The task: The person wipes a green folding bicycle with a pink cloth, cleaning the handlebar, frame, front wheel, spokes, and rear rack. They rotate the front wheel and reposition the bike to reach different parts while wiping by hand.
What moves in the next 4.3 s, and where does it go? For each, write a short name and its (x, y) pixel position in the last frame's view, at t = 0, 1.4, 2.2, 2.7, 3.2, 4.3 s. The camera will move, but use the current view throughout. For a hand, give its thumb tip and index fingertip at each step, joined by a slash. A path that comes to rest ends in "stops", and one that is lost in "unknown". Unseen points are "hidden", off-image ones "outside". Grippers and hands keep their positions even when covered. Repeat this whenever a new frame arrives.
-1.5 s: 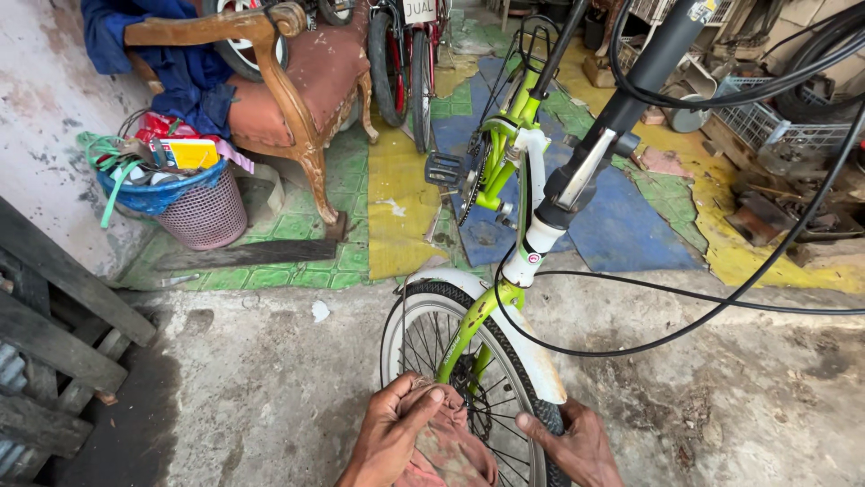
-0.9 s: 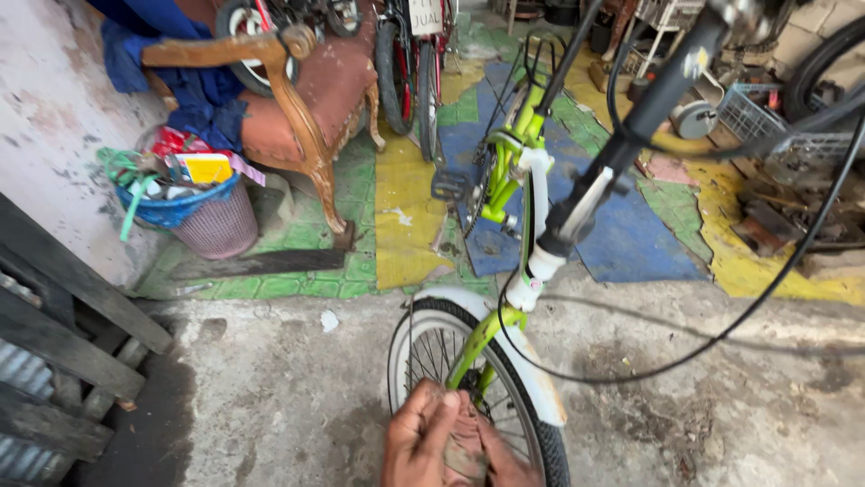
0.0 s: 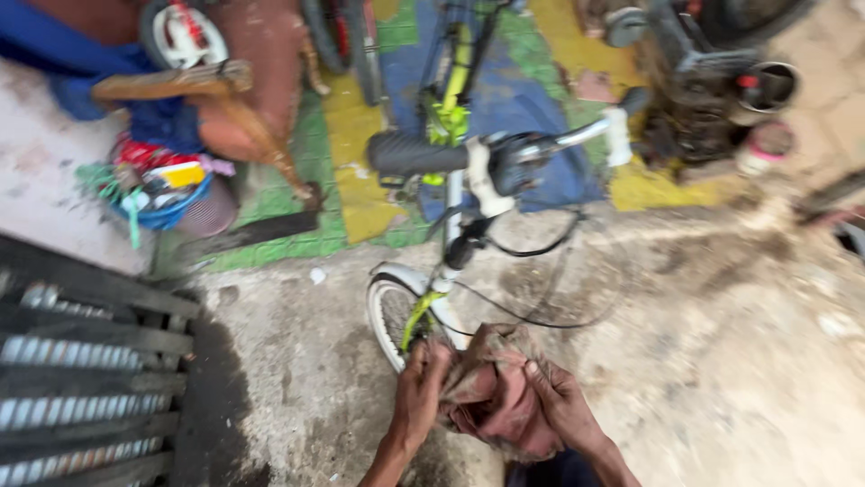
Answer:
pink cloth: (493, 392) outside outside outside outside outside
left hand: (445, 359)/(450, 362) outside (773, 46)/(773, 20) outside outside outside
right hand: (525, 368)/(513, 373) outside outside outside outside outside

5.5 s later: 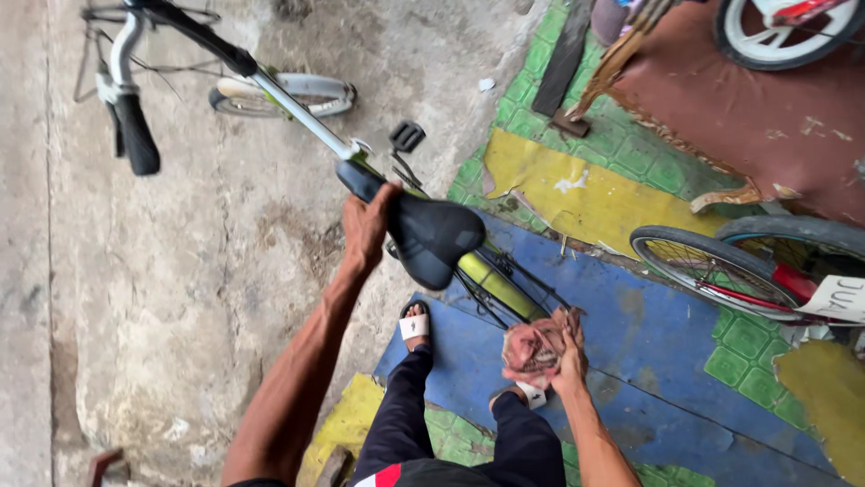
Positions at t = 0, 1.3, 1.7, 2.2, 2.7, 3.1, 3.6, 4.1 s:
pink cloth: (534, 352) (571, 388) (501, 294) (494, 320) (488, 314) (460, 263) (453, 270) (469, 286)
green folding bicycle: (378, 183) (384, 213) (378, 228) stops
left hand: (394, 185)/(392, 203) (358, 219)/(354, 232) (329, 258)/(326, 272) (322, 262)/(308, 281) (418, 369)/(391, 391) (437, 325)/(424, 321) (433, 322)/(426, 316) (425, 314)/(422, 310)
right hand: (564, 319)/(574, 301) (550, 342)/(556, 354) (470, 317)/(476, 302) (491, 339)/(490, 310) (498, 328)/(496, 306) (456, 265)/(444, 253) (448, 287)/(440, 286) (472, 311)/(458, 316)

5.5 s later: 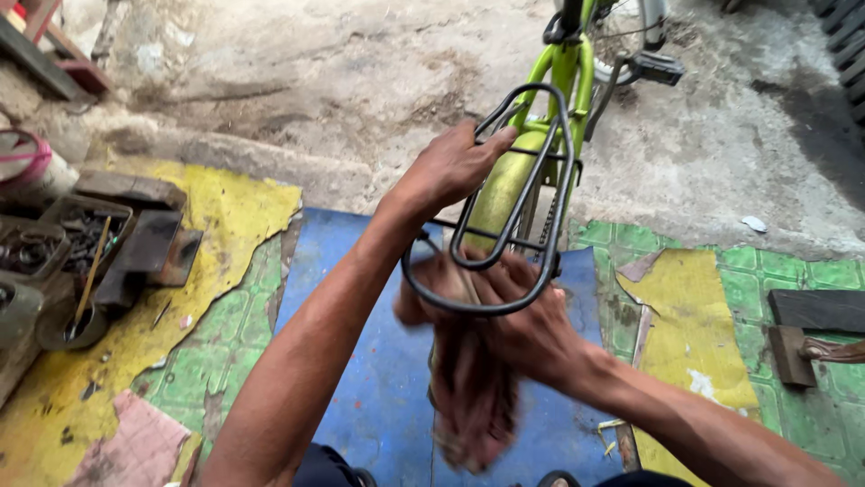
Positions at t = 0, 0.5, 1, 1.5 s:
pink cloth: (470, 372) (474, 364) (528, 347) (567, 297)
left hand: (510, 132)/(475, 155) (512, 137)/(477, 151) (508, 146)/(469, 141) (501, 162)/(457, 131)
right hand: (483, 315)/(465, 277) (458, 411)/(424, 404) (544, 292)/(545, 271) (618, 247)/(636, 216)

